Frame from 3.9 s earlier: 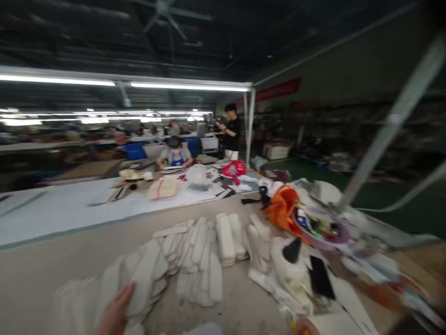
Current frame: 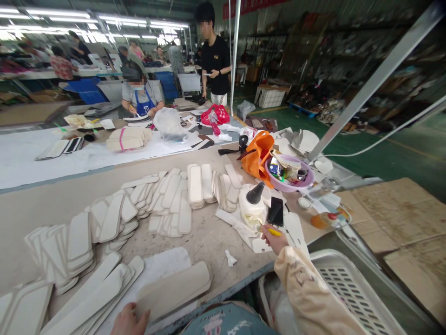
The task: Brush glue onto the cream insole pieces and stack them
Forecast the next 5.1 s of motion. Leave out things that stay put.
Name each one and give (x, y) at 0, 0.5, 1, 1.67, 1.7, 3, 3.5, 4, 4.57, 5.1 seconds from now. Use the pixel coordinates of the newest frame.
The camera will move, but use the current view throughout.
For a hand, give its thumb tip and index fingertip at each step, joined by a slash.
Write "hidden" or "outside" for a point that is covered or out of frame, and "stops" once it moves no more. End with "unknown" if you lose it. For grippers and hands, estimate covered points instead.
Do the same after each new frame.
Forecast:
yellow-handled glue brush: (272, 231) (268, 236) (232, 256) (169, 293) (167, 294) (200, 281) (153, 308) (199, 287) (203, 278) (208, 275)
beige rounded insole base: (174, 290) (171, 292) (168, 293) (157, 298) (157, 299) (159, 296) (157, 298) stops

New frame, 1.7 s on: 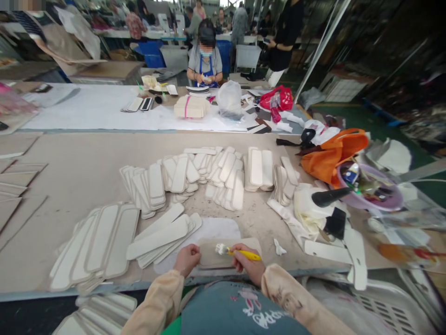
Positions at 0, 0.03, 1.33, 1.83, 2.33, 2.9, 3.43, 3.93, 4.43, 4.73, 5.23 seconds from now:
yellow-handled glue brush: (240, 253) (239, 253) (266, 255) (223, 258) (262, 259) (267, 254) (274, 254) (260, 253) (224, 256) (230, 253) (264, 258)
right hand: (234, 251)/(231, 254) (232, 252)/(229, 254) (258, 251)/(254, 252) (217, 259)/(214, 260) (254, 255)/(252, 258) (261, 249)/(257, 252) (267, 248)/(262, 250) (254, 251)/(250, 251) (219, 257)/(215, 255) (223, 254)/(220, 253) (257, 255)/(254, 254)

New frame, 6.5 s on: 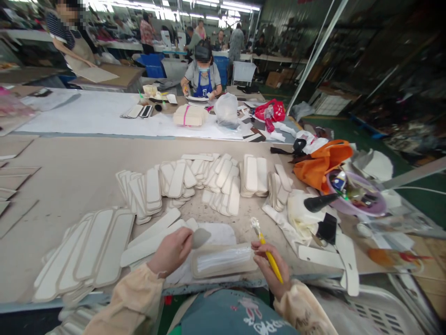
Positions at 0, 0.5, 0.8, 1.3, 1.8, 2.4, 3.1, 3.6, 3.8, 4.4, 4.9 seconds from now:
yellow-handled glue brush: (268, 252) (275, 260) (274, 262) (263, 257) (259, 255) (259, 253) (256, 258) stops
beige rounded insole base: (224, 261) (224, 261) (224, 261) (226, 259) (226, 259) (225, 259) (225, 258) (228, 258) (233, 259) (233, 257) (221, 251)
cream insole strip: (187, 244) (236, 273) (234, 265) (227, 258) (226, 258) (226, 258) (225, 257) (228, 257) (234, 262) (234, 257) (221, 251)
left hand: (191, 237)/(192, 240) (219, 281)/(216, 284) (205, 278)/(203, 279) (193, 266)/(193, 259) (193, 265)/(194, 261) (194, 263)/(194, 262) (194, 264)/(194, 264) (207, 263)/(205, 263) (220, 262)/(217, 261) (218, 240)/(217, 232) (208, 234)/(206, 227)
right hand: (257, 257)/(257, 251) (262, 261)/(268, 265) (265, 262)/(269, 263) (256, 256)/(257, 259) (255, 255)/(255, 258) (255, 254)/(254, 252) (255, 259)/(250, 259) (251, 261)/(251, 256) (245, 264)/(248, 257) (244, 260)/(250, 262) (245, 263)/(250, 261)

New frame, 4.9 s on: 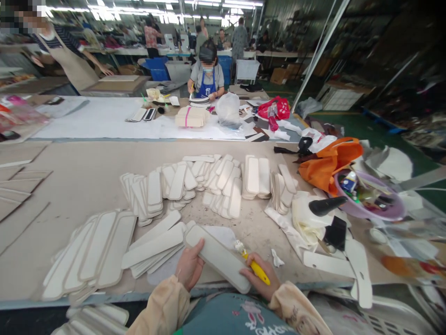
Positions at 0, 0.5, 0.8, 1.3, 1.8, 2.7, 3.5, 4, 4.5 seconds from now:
yellow-handled glue brush: (254, 264) (252, 264) (251, 263) (252, 262) (251, 260) (250, 256) (250, 252) (257, 253) (253, 226)
beige rounded insole base: (217, 258) (214, 256) (213, 256) (212, 254) (211, 250) (212, 248) (211, 244) (211, 237) (226, 253)
cream insole strip: (217, 258) (214, 256) (213, 256) (212, 254) (211, 250) (212, 248) (211, 244) (211, 237) (226, 253)
left hand: (205, 239)/(204, 232) (200, 237)/(201, 229) (200, 238)/(198, 228) (202, 241)/(200, 231) (201, 238)/(200, 229) (207, 242)/(205, 232) (206, 237)/(204, 227) (212, 235)/(214, 227) (230, 253)/(237, 243)
right hand: (243, 270)/(249, 268) (243, 268)/(248, 269) (242, 268)/(247, 268) (242, 265)/(248, 265) (241, 263)/(247, 264) (239, 261)/(245, 261) (241, 253)/(245, 256) (249, 251)/(252, 255) (236, 228)/(245, 225)

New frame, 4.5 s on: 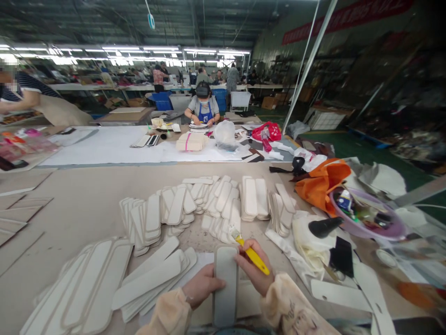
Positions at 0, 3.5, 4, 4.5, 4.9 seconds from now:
yellow-handled glue brush: (252, 254) hidden hidden (292, 327) (254, 321)
beige rounded insole base: (240, 302) (240, 302) (240, 302) (240, 302) (217, 307)

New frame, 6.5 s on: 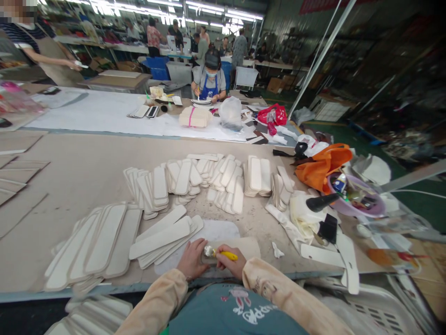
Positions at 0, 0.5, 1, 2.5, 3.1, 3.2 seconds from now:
yellow-handled glue brush: (222, 254) (244, 251) (260, 253) (258, 253) (249, 256) (242, 258)
right hand: (217, 254)/(216, 258) (240, 249)/(239, 254) (253, 252)/(251, 254) (253, 255)/(251, 255) (243, 256)/(240, 255) (238, 259)/(235, 259)

